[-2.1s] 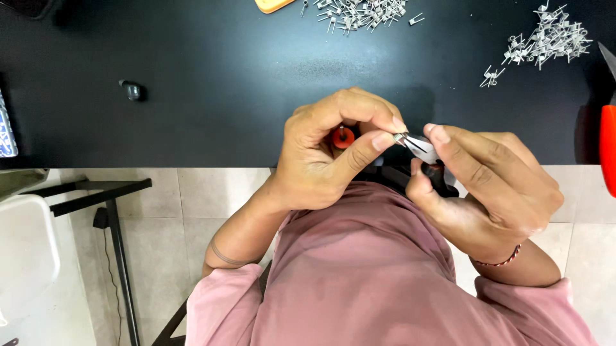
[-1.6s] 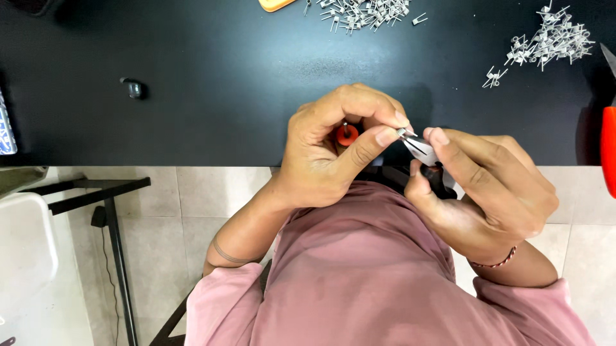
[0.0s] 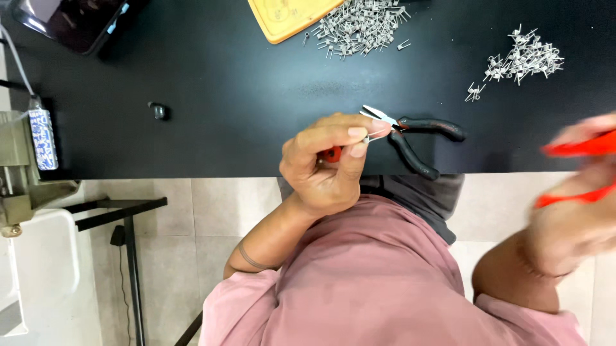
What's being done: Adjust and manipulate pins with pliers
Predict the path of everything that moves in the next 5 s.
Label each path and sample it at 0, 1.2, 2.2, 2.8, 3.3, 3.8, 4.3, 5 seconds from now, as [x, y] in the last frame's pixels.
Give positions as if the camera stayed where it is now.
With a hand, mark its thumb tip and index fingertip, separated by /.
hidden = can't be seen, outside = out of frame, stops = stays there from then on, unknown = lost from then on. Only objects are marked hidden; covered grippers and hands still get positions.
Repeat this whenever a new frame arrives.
black-handled pliers: [402, 130] [402, 130] [402, 130] [402, 130] [406, 131] [512, 103] [560, 95] [530, 131]
red-handled snips: [582, 168] [393, 178] [438, 176] outside stops
wooden-handled awl with red collar: [331, 154] [339, 158] [315, 102] [303, 104] [320, 112] [323, 114] [385, 131] hidden
small metal spring pin: hidden hidden hidden hidden hidden hidden [502, 90] [476, 130]
left hand: [360, 141]/[356, 135] [366, 143]/[364, 140] [343, 70]/[315, 22] [315, 97]/[314, 61] [345, 106]/[339, 80] [350, 109]/[346, 85] [395, 133]/[417, 105] [434, 146]/[448, 133]
right hand: outside/[557, 156] [398, 200]/[372, 177] [443, 210]/[411, 164] [585, 108]/outside [409, 166]/[425, 111] [490, 96]/[498, 98] [508, 87]/[510, 95] [461, 132]/[497, 126]

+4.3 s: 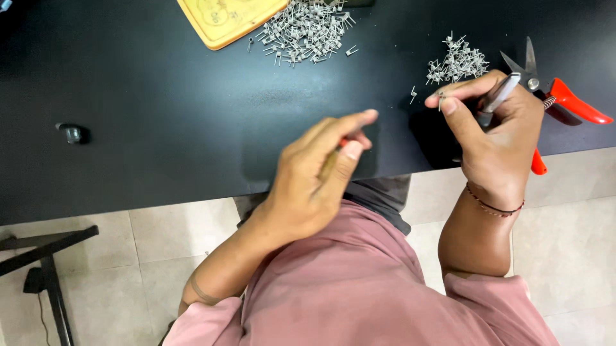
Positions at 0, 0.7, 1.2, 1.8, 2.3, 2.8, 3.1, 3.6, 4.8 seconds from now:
black-handled pliers: [492, 104] [474, 140] [450, 148] [376, 141] [378, 140] [377, 141] [380, 144] [383, 143] [381, 147]
wooden-handled awl with red collar: [343, 146] hidden hidden [296, 148] [303, 149] [309, 150] [313, 151] [301, 144] [303, 157]
small metal spring pin: [441, 97] [424, 137] [395, 136] [334, 115] [337, 100] [335, 99] [340, 112] [344, 112] [343, 126]
left hand: [353, 148]/[371, 117] [390, 157]/[403, 145] [371, 151]/[389, 144] [327, 131]/[329, 111] [328, 113]/[329, 99] [315, 105]/[327, 100] [319, 124]/[338, 110] [326, 127]/[341, 111] [329, 135]/[350, 121]
right hand: [446, 94]/[448, 102] [411, 139]/[441, 132] [393, 142]/[407, 141] [360, 147]/[364, 115] [366, 140]/[363, 116] [367, 143]/[365, 119] [367, 146]/[367, 121] [369, 143]/[370, 121] [367, 149]/[367, 126]

